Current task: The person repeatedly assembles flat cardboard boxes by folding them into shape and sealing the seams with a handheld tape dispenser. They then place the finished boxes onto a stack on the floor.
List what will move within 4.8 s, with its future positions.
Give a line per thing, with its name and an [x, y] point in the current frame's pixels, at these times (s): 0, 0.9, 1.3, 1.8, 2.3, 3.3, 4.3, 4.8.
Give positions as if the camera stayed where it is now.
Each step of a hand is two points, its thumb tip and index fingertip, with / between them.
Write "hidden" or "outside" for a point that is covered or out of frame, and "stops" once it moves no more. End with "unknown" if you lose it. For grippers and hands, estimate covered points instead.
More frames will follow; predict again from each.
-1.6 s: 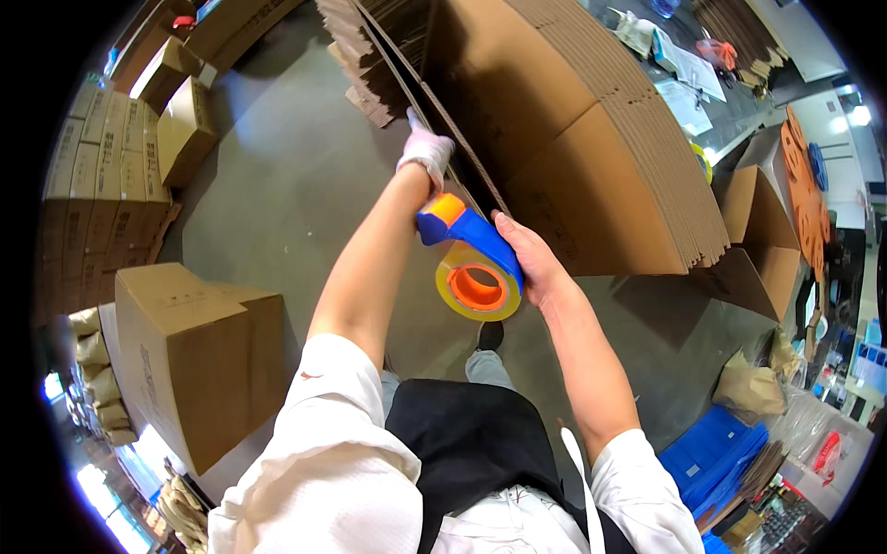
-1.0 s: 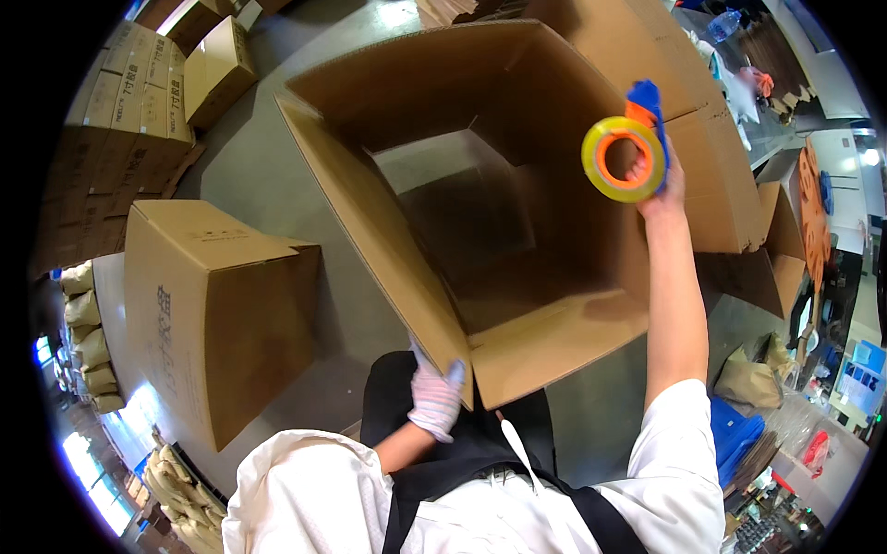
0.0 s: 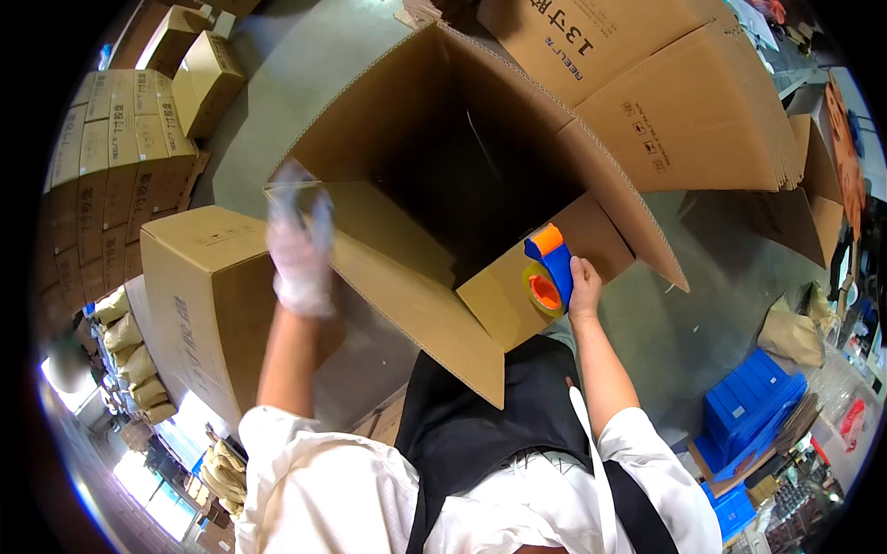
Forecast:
blue and orange tape dispenser: [549, 270] [529, 305] [762, 233] [551, 267] [490, 254] [488, 257] [573, 320] [612, 369]
brown cardboard box: [471, 222] [513, 220] [476, 228] [373, 247] [404, 247] [432, 242] [488, 246] [576, 257]
left hand: [332, 214]/[315, 190] [331, 233]/[332, 206] [413, 166]/[396, 147] [403, 177]/[391, 162] [418, 180]/[398, 166] [374, 164]/[372, 168] [435, 190]/[426, 164] [574, 359]/[589, 347]
right hand: [574, 258]/[569, 272] [542, 299]/[549, 301] [774, 255]/[759, 237] [534, 292]/[559, 280] [501, 248]/[511, 259] [489, 259]/[507, 260] [575, 331]/[591, 319] [609, 369]/[621, 371]

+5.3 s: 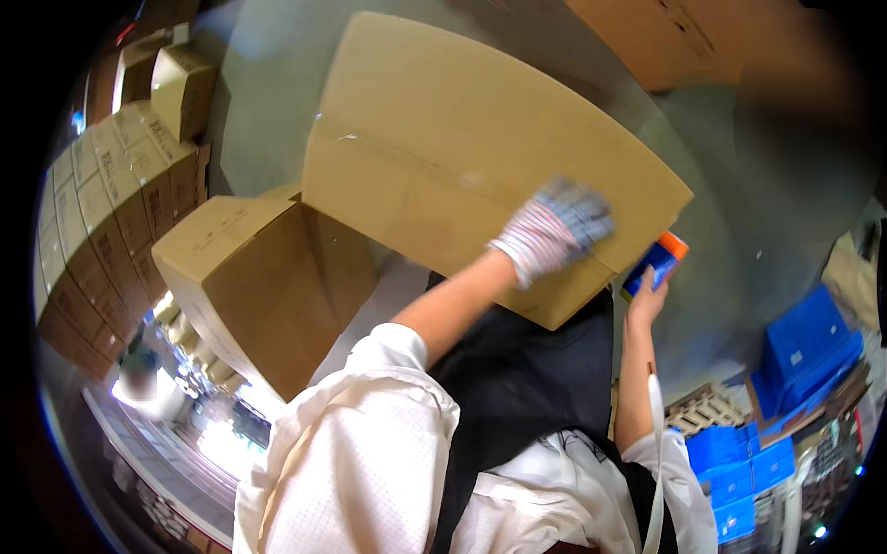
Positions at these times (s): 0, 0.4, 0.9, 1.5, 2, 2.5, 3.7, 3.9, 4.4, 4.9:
blue and orange tape dispenser: [656, 263] [560, 251] [333, 236] [138, 240] [670, 207] [711, 294] outside hidden [855, 257] [564, 198]
brown cardboard box: [478, 173] [273, 220] [133, 394] [187, 352] [161, 405] stops
brown cardboard box: hidden hidden hidden hidden outside outside [483, 34] [408, 96] [482, 149] [460, 144]
left hand: [580, 241]/[597, 222] [314, 75]/[321, 95] [152, 410]/[139, 396] [290, 419]/[294, 425] [363, 217]/[355, 210] unknown
right hand: [648, 265]/[649, 268] [650, 234]/[641, 225] [403, 125]/[386, 82] [158, 258]/[158, 236] [692, 202]/[679, 216] [727, 294]/[714, 304] [585, 67]/[588, 13] unknown

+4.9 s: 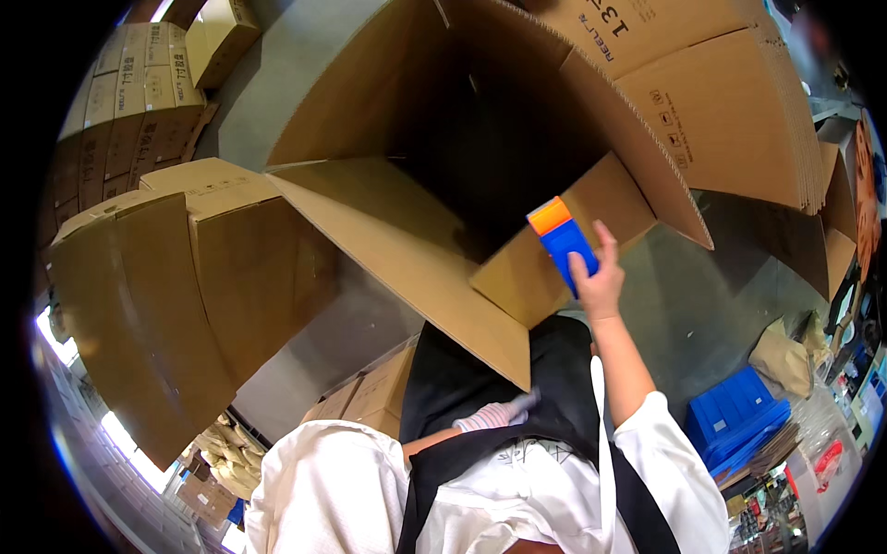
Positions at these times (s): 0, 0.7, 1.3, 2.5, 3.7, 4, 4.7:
blue and orange tape dispenser: [563, 244] [547, 258] [718, 238] [510, 206] [538, 222] [549, 230] [550, 228]
brown cardboard box: [478, 187] [479, 203] [512, 171] [491, 186] stops
left hand: [524, 415]/[527, 393] [406, 202]/[395, 173] [370, 118]/[362, 100] [422, 132]/[421, 129] [483, 205]/[490, 195] [508, 230]/[510, 198] [513, 211]/[511, 201]
right hand: [575, 255]/[601, 225] [546, 275]/[572, 252] [740, 263]/[746, 234] [524, 205]/[535, 205] [554, 232]/[545, 215] [561, 250]/[553, 221] [561, 250]/[550, 227]

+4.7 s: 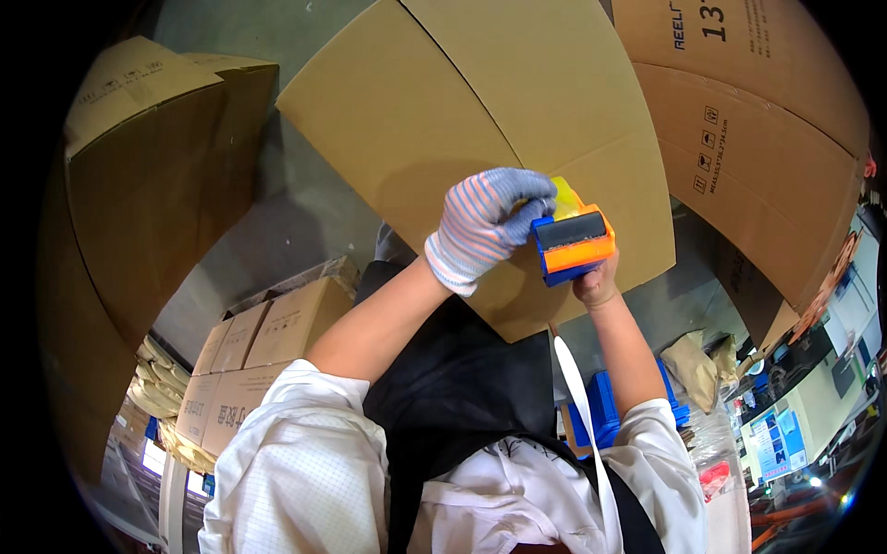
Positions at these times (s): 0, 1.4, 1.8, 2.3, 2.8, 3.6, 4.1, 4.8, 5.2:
blue and orange tape dispenser: [572, 235] [477, 94] [469, 99] [498, 151] [595, 345] [624, 290] [645, 266] [634, 263] [659, 314]
brown cardboard box: [499, 145] [499, 145] [495, 129] [508, 154] [498, 174] [474, 148] [490, 107] outside outside
left hand: [544, 207]/[544, 190] outside [392, 13]/[372, 4] outside outside [614, 301]/[623, 289] outside [535, 119]/[510, 74] [833, 165]/[824, 98]
right hand: [586, 280]/[565, 225] [468, 117]/[496, 112] [470, 118]/[497, 114] [506, 185]/[529, 171] [593, 362]/[604, 344] [602, 293]/[608, 292] [624, 245]/[622, 245] [628, 272]/[630, 262] [662, 327]/[654, 320]

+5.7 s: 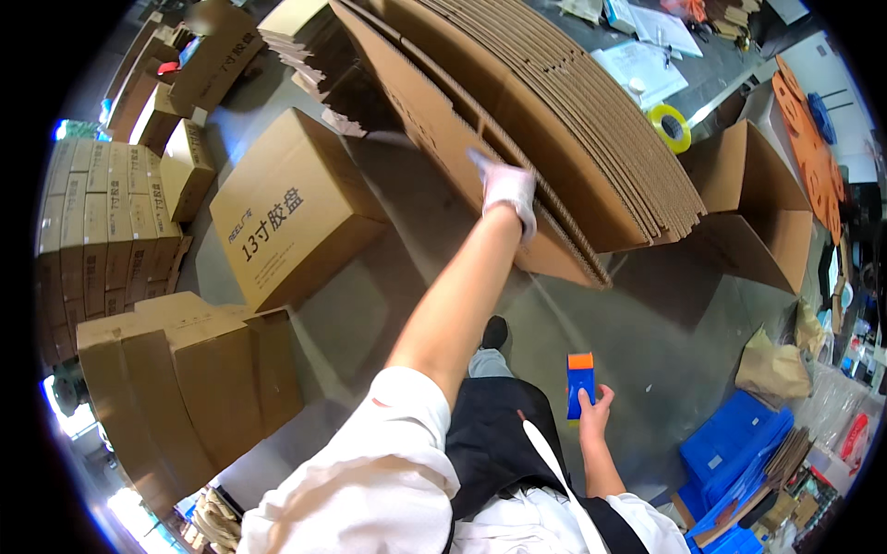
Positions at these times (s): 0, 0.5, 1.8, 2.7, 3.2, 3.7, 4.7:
blue and orange tape dispenser: [581, 384] [540, 371] [616, 443] [545, 425] [546, 412] [495, 456] [458, 425]
brown cardboard box: [464, 152] [349, 336] [437, 456] [449, 444] [460, 422] [458, 415] [440, 426]
left hand: [503, 170]/[458, 150] [357, 392]/[334, 354] [327, 438]/[315, 423] [344, 470]/[338, 457] [365, 381]/[355, 377] [375, 382]/[366, 378] [358, 377]/[362, 377]
right hand: [579, 390]/[593, 383] [539, 385]/[533, 371] [579, 457]/[591, 437] [568, 445]/[555, 433] [550, 430]/[541, 422] [502, 452]/[497, 423] [460, 435]/[475, 421]

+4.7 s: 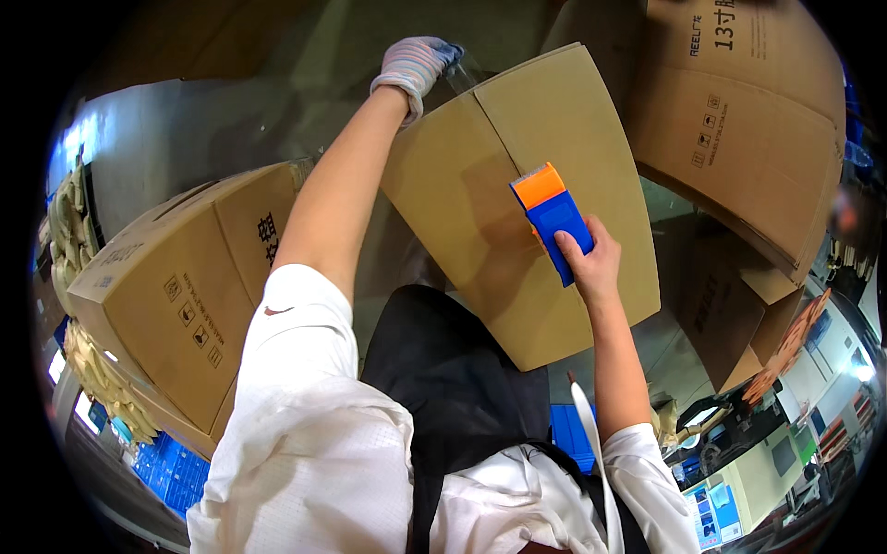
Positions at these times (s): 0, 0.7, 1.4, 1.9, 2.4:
blue and orange tape dispenser: [553, 220] [535, 216] [587, 360] [581, 342] [615, 327]
brown cardboard box: [524, 201] [539, 218] [550, 241] [526, 202] [565, 169]
left hand: [460, 54]/[451, 62] [527, 147]/[555, 121] [572, 305]/[593, 295] [584, 338]/[604, 329] outside/[409, 1]
right hand: [555, 234]/[573, 233] [538, 226]/[559, 234] [584, 363]/[594, 366] [576, 341]/[581, 338] [607, 312]/[611, 313]

